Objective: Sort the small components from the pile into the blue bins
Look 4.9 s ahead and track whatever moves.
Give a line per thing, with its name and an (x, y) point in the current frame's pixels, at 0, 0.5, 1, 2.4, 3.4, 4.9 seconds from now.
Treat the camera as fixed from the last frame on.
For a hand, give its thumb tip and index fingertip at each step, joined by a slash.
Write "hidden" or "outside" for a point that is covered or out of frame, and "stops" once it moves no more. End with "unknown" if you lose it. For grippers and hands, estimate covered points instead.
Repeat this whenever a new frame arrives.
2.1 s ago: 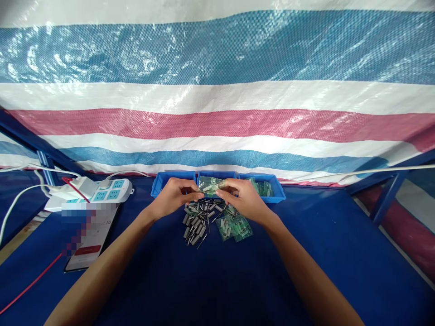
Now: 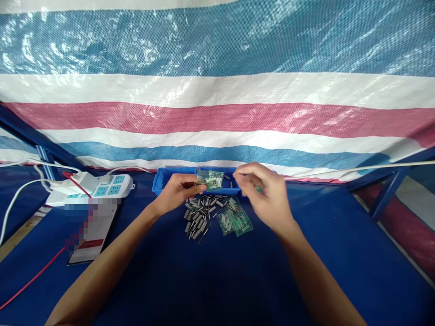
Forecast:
green circuit board: (210, 179) (212, 185) (212, 184) (210, 187) (211, 189) (210, 184)
left hand: (207, 188)/(202, 193) (209, 192)/(207, 196) (212, 191)/(209, 196) (214, 193)/(206, 198) (209, 192)/(208, 195) (211, 193)/(207, 189)
right hand: (239, 179)/(237, 182) (219, 188)/(223, 193) (219, 188)/(223, 194) (218, 190)/(221, 199) (218, 191)/(223, 199) (214, 193)/(223, 200)

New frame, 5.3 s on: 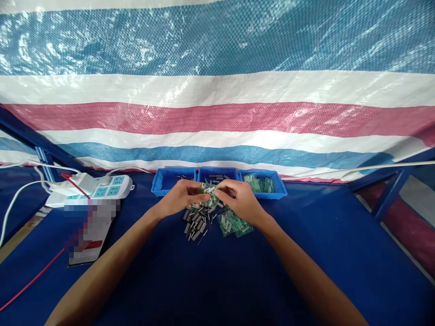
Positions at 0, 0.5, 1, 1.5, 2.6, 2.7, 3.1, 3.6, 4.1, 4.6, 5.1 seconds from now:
green circuit board: (209, 192) (211, 188) (210, 188) (213, 188) (203, 178) (203, 179) (200, 178) (207, 184) (208, 185) (211, 187) (213, 187)
thin metal pin: hidden hidden hidden hidden (209, 222) (209, 223) (212, 210) (222, 183) (223, 179) (220, 181) (221, 183)
left hand: (210, 199)/(206, 201) (211, 194)/(210, 189) (209, 186)/(209, 186) (207, 191)/(206, 193) (203, 184)/(201, 179) (203, 184)/(201, 179) (200, 183)/(199, 179) (206, 189)/(205, 183) (207, 190)/(206, 184) (210, 192)/(210, 187) (212, 192)/(214, 188)
right hand: (215, 191)/(217, 198) (214, 193)/(219, 197) (215, 193)/(220, 200) (220, 187)/(221, 193) (215, 223)/(212, 227) (214, 223)/(213, 226) (216, 204)/(216, 209) (229, 179)/(225, 172) (225, 183)/(224, 179) (224, 184)/(220, 181) (224, 183)/(221, 183)

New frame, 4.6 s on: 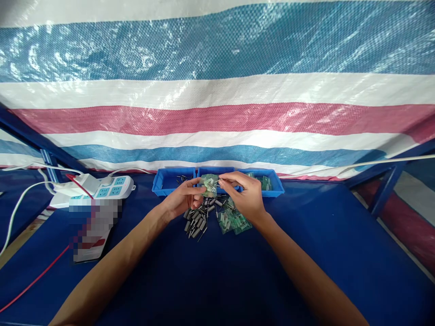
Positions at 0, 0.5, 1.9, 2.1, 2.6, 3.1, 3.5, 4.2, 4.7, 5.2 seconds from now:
green circuit board: (209, 185) (212, 185) (211, 191) (211, 196) (224, 185) (258, 181) (251, 181) hidden hidden hidden
thin metal pin: (218, 178) (219, 180) (211, 183) (210, 189) (203, 183) (197, 177) (195, 175) (201, 185) (207, 191) (206, 188)
small gray rectangular component: hidden hidden hidden hidden hidden hidden hidden (219, 201) (211, 191) (210, 189)
left hand: (208, 189)/(208, 185) (211, 190)/(212, 185) (209, 188)/(210, 188) (211, 193)/(212, 193) (204, 182)/(205, 180) (198, 177)/(199, 177) (196, 175)/(197, 176) (203, 186)/(204, 187) (210, 194)/(211, 190) (208, 189)/(206, 199)
right hand: (222, 181)/(218, 178) (222, 180)/(219, 180) (215, 189)/(213, 188) (214, 192)/(213, 195) (232, 183)/(230, 185) (264, 177)/(265, 177) (251, 183)/(256, 183) (220, 204)/(224, 205) (212, 195)/(214, 194) (213, 187)/(217, 199)

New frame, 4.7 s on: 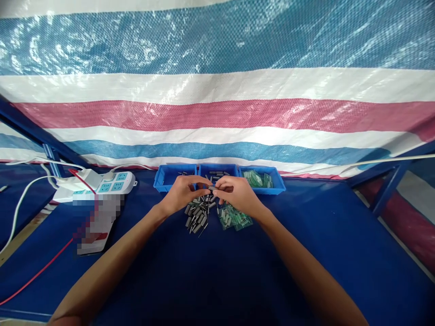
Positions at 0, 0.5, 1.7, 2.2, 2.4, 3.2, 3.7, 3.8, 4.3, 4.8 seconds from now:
thin metal pin: (209, 188) (208, 185) (210, 184) (206, 178) (207, 180) (211, 186) (208, 180) (207, 179) (203, 175) (210, 186)
small gray rectangular component: (213, 188) (211, 186) (215, 184) (217, 187) (210, 189) (214, 188) (221, 183) (218, 186) (213, 185) (214, 187)
left hand: (211, 191)/(212, 187) (210, 186)/(207, 196) (211, 187)/(210, 182) (206, 181)/(210, 176) (210, 183)/(210, 179) (213, 191)/(214, 186) (207, 181)/(212, 178) (206, 181)/(211, 177) (204, 179)/(207, 176) (212, 190)/(213, 185)
right hand: (214, 192)/(215, 191) (215, 183)/(218, 196) (218, 183)/(230, 194) (216, 185)/(219, 194) (212, 193)/(216, 198) (215, 188)/(225, 200) (220, 180)/(228, 196) (217, 184)/(222, 196) (217, 184)/(222, 197) (218, 187)/(225, 200)

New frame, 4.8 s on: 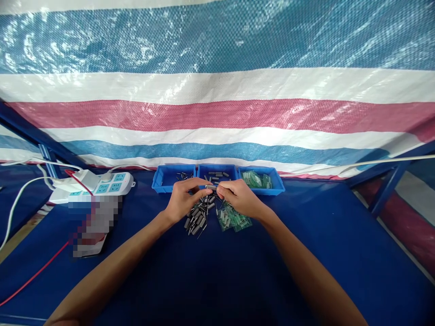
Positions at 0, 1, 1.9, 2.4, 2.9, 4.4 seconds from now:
thin metal pin: (209, 187) (202, 177) (207, 182) (208, 183) stops
left hand: (211, 190)/(212, 185) (201, 179)/(207, 170) (208, 184)/(211, 181) (209, 184)/(211, 186) (212, 189)/(211, 184) (211, 189)/(211, 184)

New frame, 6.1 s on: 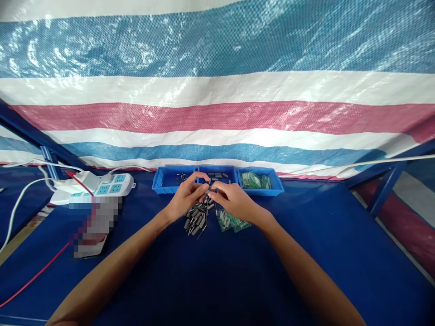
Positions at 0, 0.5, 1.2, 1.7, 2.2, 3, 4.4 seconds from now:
left hand: (208, 186)/(210, 181) (210, 189)/(208, 185) (208, 186)/(210, 181) (209, 189)/(208, 189) (210, 190)/(209, 186) (202, 179)/(202, 179) (209, 187)/(205, 196)
right hand: (211, 192)/(215, 198) (214, 185)/(222, 200) (211, 191)/(216, 199) (212, 189)/(214, 195) (216, 185)/(218, 197) (216, 212)/(217, 213) (213, 189)/(213, 195)

